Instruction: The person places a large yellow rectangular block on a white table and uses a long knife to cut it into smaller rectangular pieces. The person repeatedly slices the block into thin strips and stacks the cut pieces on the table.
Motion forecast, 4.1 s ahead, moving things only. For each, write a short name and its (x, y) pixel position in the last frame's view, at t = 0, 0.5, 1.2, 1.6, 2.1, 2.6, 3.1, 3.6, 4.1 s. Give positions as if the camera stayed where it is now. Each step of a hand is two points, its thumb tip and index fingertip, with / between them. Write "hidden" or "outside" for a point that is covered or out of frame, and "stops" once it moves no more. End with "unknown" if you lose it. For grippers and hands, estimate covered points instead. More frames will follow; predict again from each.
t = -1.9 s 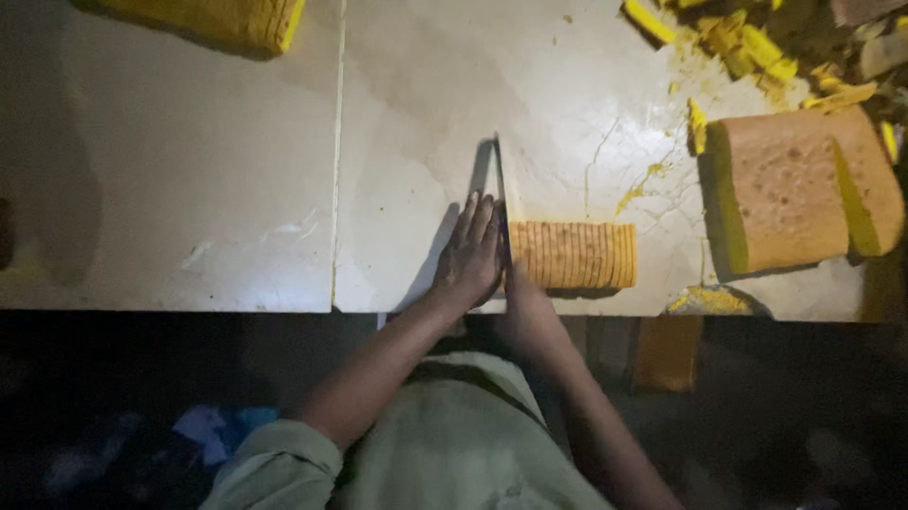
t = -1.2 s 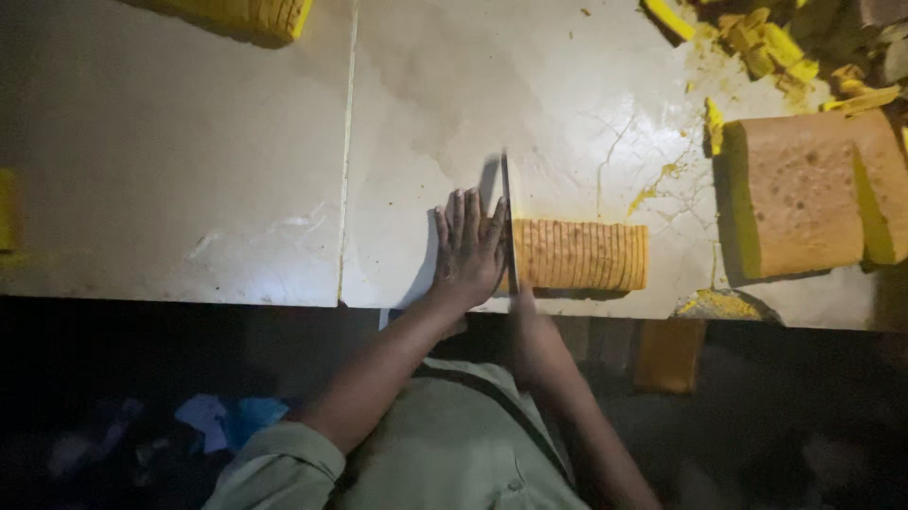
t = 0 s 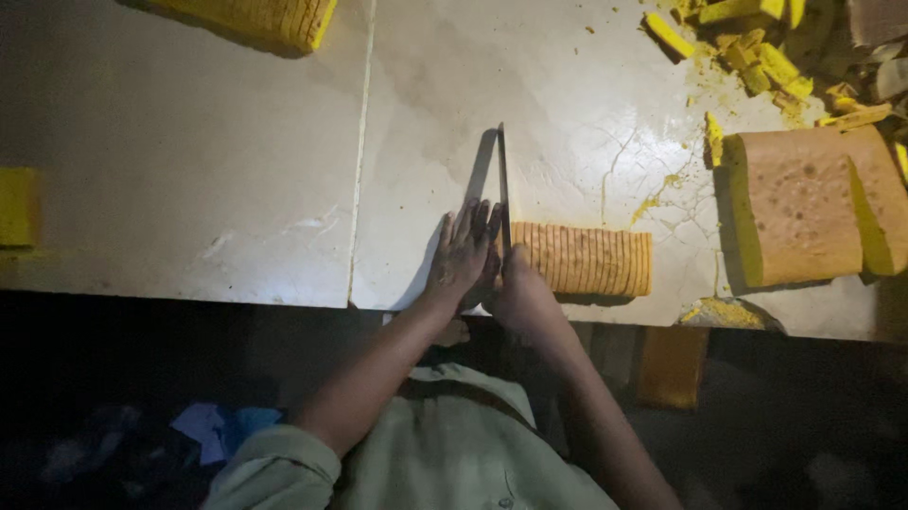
long knife: (505, 204) (503, 246) (497, 272) (492, 235) (638, 284) (635, 201) (390, 96) outside (567, 148)
yellow block with brown crust: (565, 259) (565, 259) (565, 259) (565, 259) (565, 259) (572, 254) (300, 145) outside (163, 3)
thin yellow end slice: hidden hidden hidden (473, 248) (380, 178) hidden hidden hidden hidden
left hand: (502, 251)/(498, 203) (496, 252)/(488, 206) (486, 255)/(485, 209) (462, 237)/(457, 196) (405, 177)/(359, 136) (558, 289)/(555, 226) (318, 214)/(226, 165) (169, 109)/(47, 56) (287, 193)/(238, 156)
right hand: (493, 296)/(513, 269) (497, 334)/(512, 310) (503, 350)/(499, 365) (481, 334)/(500, 302) (598, 368)/(624, 344) (637, 280)/(642, 269) (411, 180)/(405, 132) (292, 72)/(291, 22) (604, 207)/(603, 197)

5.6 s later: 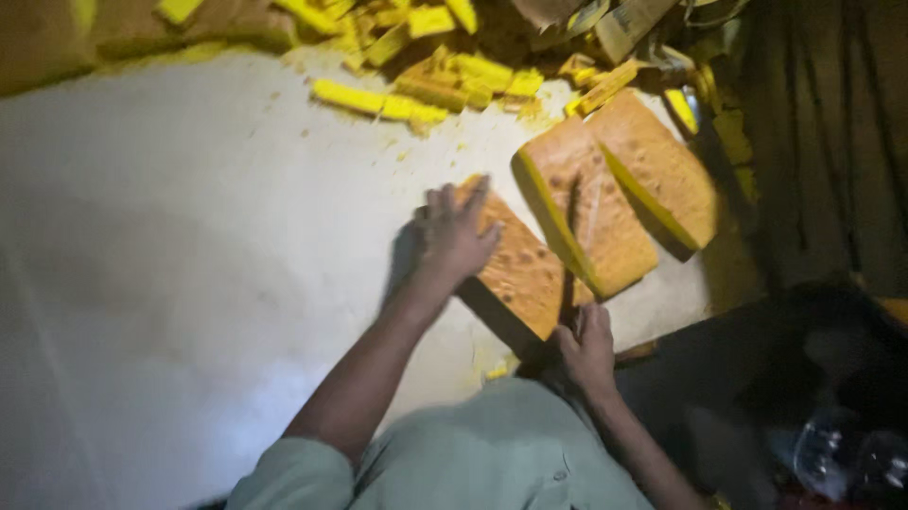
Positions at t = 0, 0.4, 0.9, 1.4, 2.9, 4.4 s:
long knife: (573, 255) (436, 304) (435, 352) (390, 326) (407, 372) (436, 395)
yellow block with brown crust: (511, 262) (342, 378) (311, 414) (304, 411) stops
left hand: (499, 226)/(484, 173) (323, 400)/(258, 366) (400, 409)/(376, 331) (397, 374)/(377, 330) (390, 373)/(368, 333) (380, 374)/(354, 333)
right hand: (561, 329)/(578, 313) (459, 387)/(461, 373) (445, 467)/(466, 421) (407, 426)/(429, 376) (442, 464)/(442, 416) (473, 505)/(468, 448)

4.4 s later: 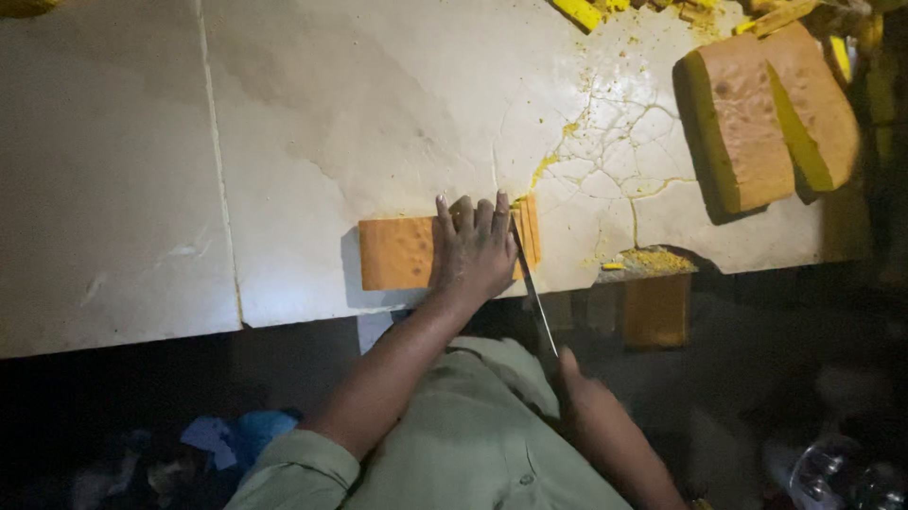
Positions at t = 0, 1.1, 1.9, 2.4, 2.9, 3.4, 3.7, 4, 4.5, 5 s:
long knife: (535, 290) (500, 188) (485, 187) (491, 202) (495, 259) (506, 290) (480, 205) (492, 275) (457, 181) (469, 214)
left hand: (511, 240)/(498, 194) (494, 231)/(482, 183) (490, 227)/(475, 187) (486, 234)/(471, 187) (480, 234)/(467, 192) (477, 239)/(462, 192) (472, 234)/(455, 187) (468, 237)/(455, 189) (460, 234)/(445, 190) (457, 229)/(441, 183)
right hand: (557, 395)/(558, 345) (509, 287)/(524, 248) (503, 287)/(511, 248) (505, 297)/(516, 258) (510, 335)/(512, 307) (507, 398)/(523, 336) (482, 305)/(502, 267) (495, 366)/(510, 317) (472, 283)/(487, 258) (479, 312)/(493, 276)

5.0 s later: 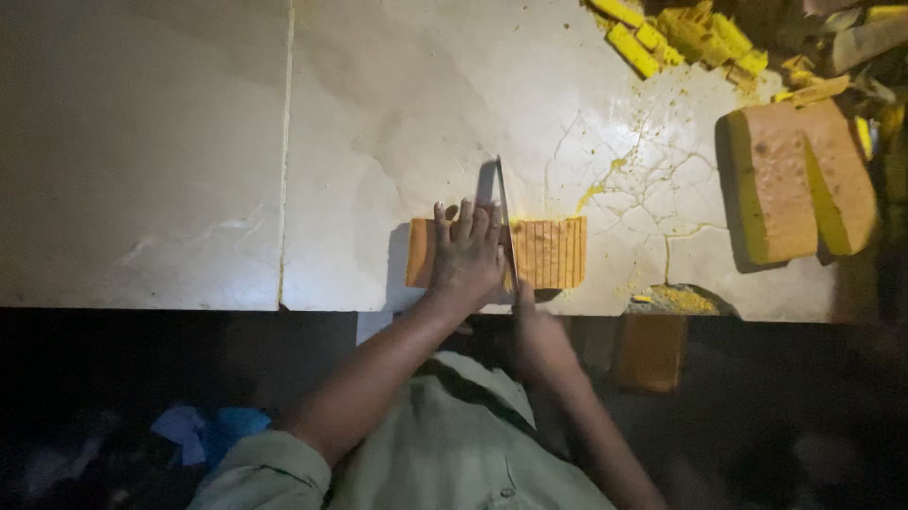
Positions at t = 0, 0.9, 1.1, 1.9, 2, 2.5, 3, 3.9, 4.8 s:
long knife: (508, 234) (495, 228) (512, 312) (490, 263) (490, 228) (494, 283) (476, 246) (483, 297) (465, 222)
left hand: (500, 246)/(493, 199) (488, 251)/(484, 200) (489, 254)/(484, 207) (483, 252)/(475, 203) (478, 250)/(471, 200) (479, 250)/(470, 203) (465, 243)/(459, 198) (466, 252)/(459, 203) (456, 239)/(449, 193)
right hand: (506, 330)/(523, 297) (493, 335)/(518, 286) (515, 381)/(524, 381) (486, 355)/(502, 329) (483, 319)/(506, 294) (504, 361)/(517, 354) (482, 352)/(497, 300) (504, 359)/(490, 386) (463, 322)/(479, 282)

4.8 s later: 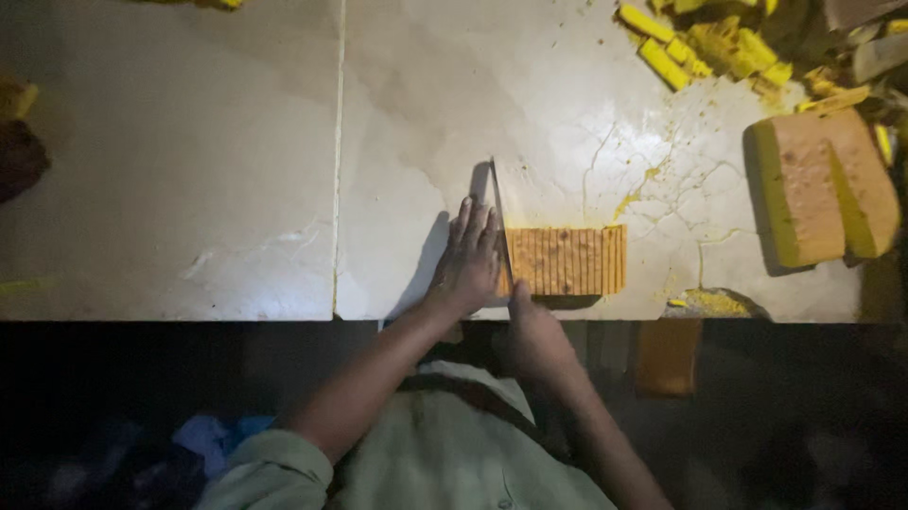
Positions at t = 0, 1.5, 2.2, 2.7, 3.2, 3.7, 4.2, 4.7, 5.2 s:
long knife: (502, 231) (483, 198) (478, 205) (484, 248) (473, 218) (472, 287) (552, 241) (624, 222) (491, 152)
yellow block with brown crust: (539, 261) (539, 261) (539, 261) (539, 261) (539, 261) (539, 261) (539, 261) (539, 261) (413, 217)
thin yellow end slice: hidden hidden hidden hidden hidden hidden (435, 232) (510, 66) (584, 36)
left hand: (498, 248)/(492, 204) (479, 248)/(476, 205) (476, 250)/(473, 203) (474, 253)/(468, 206) (465, 249)/(455, 206) (462, 257)/(454, 213) (451, 242)/(429, 224) (512, 213)/(499, 157) (372, 266)/(332, 220)
right hand: (503, 328)/(516, 289) (481, 303)/(502, 260) (471, 308)/(491, 275) (484, 346)/(497, 315) (450, 317)/(480, 282) (460, 395)/(488, 359) (529, 344)/(548, 308) (620, 305)/(632, 276) (495, 231)/(500, 220)

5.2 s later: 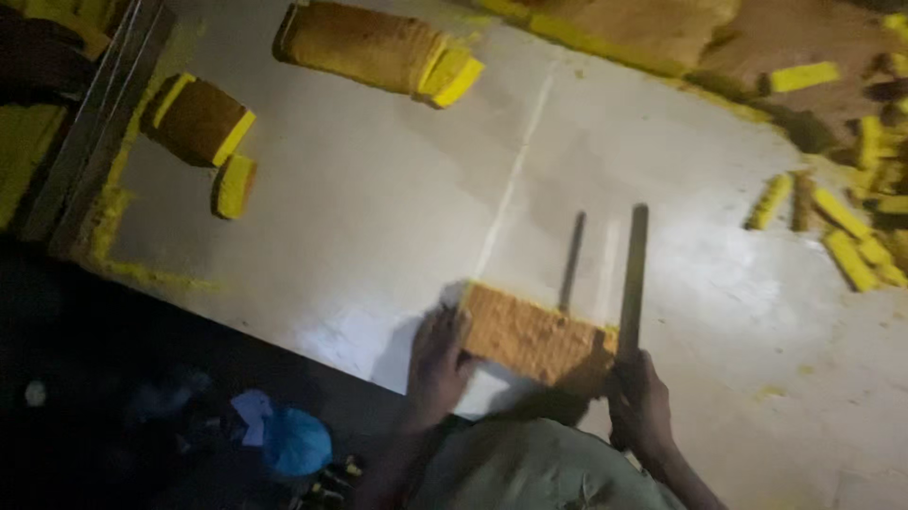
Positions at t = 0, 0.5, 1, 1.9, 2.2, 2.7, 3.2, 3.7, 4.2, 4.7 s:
long knife: (633, 295) (459, 106) (588, 301) outside outside outside (752, 451) (695, 450) (713, 475) (713, 436)
yellow block with brown crust: (539, 340) (359, 113) (392, 124) stops
yellow block with brown crust: outside outside outside outside outside (875, 454) (667, 429) (639, 435) stops
left hand: (478, 362)/(462, 314) (321, 165)/(277, 121) (388, 241)/(369, 215) outside/(859, 509) outside (840, 401)/(865, 354) (675, 476)/(698, 401) (688, 483)/(724, 411) (711, 465)/(726, 419) (699, 483)/(712, 458)
right hand: (613, 375)/(620, 364) (457, 192)/(453, 174) (639, 369)/(637, 358) outside outside outside outside outside outside outside

